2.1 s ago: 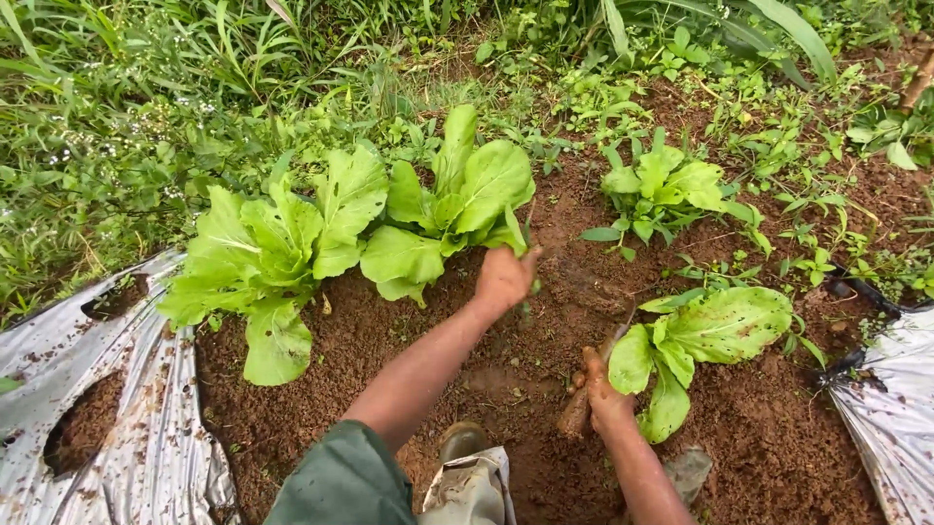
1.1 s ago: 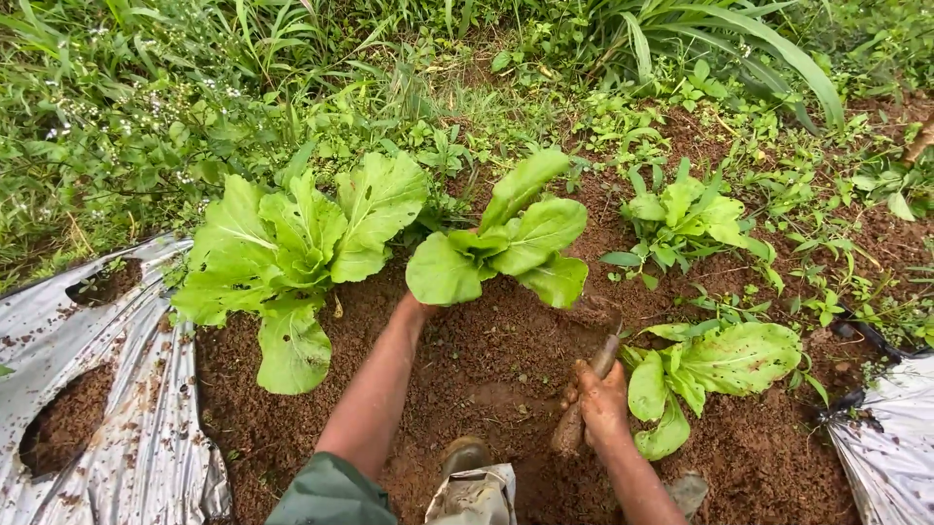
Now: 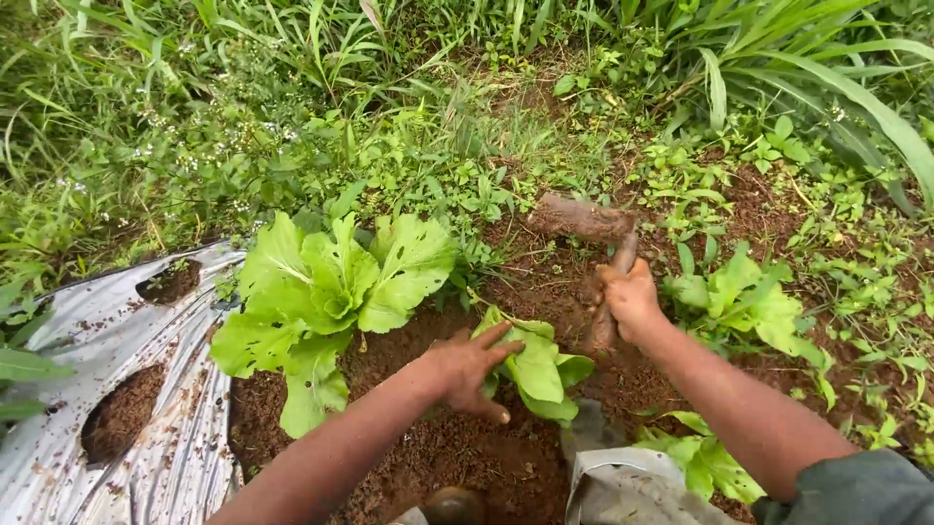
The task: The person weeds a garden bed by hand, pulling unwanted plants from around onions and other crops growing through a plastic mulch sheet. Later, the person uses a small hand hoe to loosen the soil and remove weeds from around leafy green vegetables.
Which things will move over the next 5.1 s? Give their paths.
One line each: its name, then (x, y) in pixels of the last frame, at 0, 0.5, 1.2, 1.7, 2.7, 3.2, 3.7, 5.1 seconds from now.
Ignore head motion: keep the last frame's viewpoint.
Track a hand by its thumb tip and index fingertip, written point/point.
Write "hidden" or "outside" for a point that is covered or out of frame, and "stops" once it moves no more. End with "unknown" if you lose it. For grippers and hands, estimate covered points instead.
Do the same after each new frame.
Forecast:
small hand hoe with wooden handle: (616, 254) (558, 246) (531, 207) (521, 231) (524, 247) (540, 222) (539, 262) (597, 228)
leafy green vegetable with smooth leaves: (531, 365) (548, 340) (535, 345) (519, 345) (522, 349) (523, 351) (526, 344) (501, 317)
left hand: (509, 420)/(526, 341) (537, 395)/(542, 323) (534, 396)/(532, 344) (528, 396)/(530, 339) (546, 398)/(533, 337) (552, 399)/(539, 336) (560, 388)/(547, 330) (428, 269)/(414, 237)
right hand: (596, 271)/(610, 268) (556, 265)/(560, 259) (532, 233)/(534, 218) (522, 248)/(524, 241) (526, 271)/(527, 255) (536, 255)/(541, 244) (544, 286)/(549, 278) (597, 251)/(602, 240)

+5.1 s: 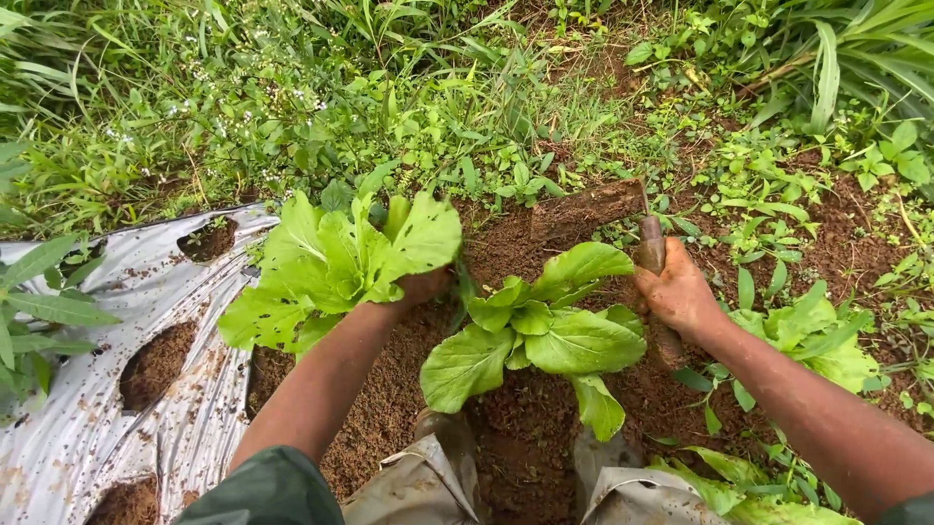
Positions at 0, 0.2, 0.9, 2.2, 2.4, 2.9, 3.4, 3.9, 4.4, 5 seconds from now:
small hand hoe with wooden handle: (642, 245) (654, 238) (603, 216) (445, 220) (514, 227) (607, 207) (619, 197) (609, 211) (682, 234) (733, 278)
bunch of thin green weeds: (461, 280) (416, 218) (434, 250) (320, 215) (335, 214) (443, 242) (453, 228) (446, 212) (521, 171) (518, 186)
left hand: (456, 256)/(446, 221) (403, 221)/(402, 178) (407, 270)/(413, 263) (348, 245)/(324, 241) (359, 261)/(352, 237) (445, 275)/(455, 263) (436, 286)/(467, 271) (436, 265)/(454, 244) (505, 227)/(544, 192) (495, 222)/(509, 208)
right hand: (638, 271)/(647, 259) (642, 265)/(654, 256) (595, 243)/(602, 234) (454, 245)/(454, 239) (531, 246)/(531, 236) (600, 236)/(606, 221) (621, 200)/(617, 211) (605, 231)/(608, 228) (655, 256)/(661, 253) (706, 306)/(714, 298)

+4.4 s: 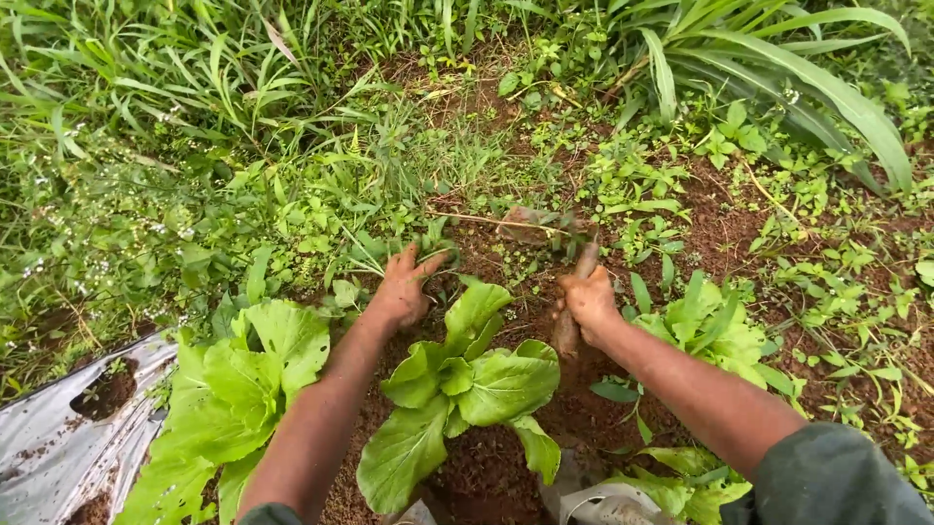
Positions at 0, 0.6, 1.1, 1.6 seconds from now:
small hand hoe with wooden handle: (579, 262) (633, 293) (734, 235) (693, 257)
bunch of thin green weeds: (414, 245) (418, 257) (455, 252) (453, 246)
left hand: (414, 304)/(443, 258) (406, 298)/(416, 280) (461, 309)/(481, 297) (468, 291)/(470, 285)
right hand: (562, 289)/(567, 284) (618, 325)/(623, 314) (711, 263)/(723, 250) (675, 272)/(681, 270)

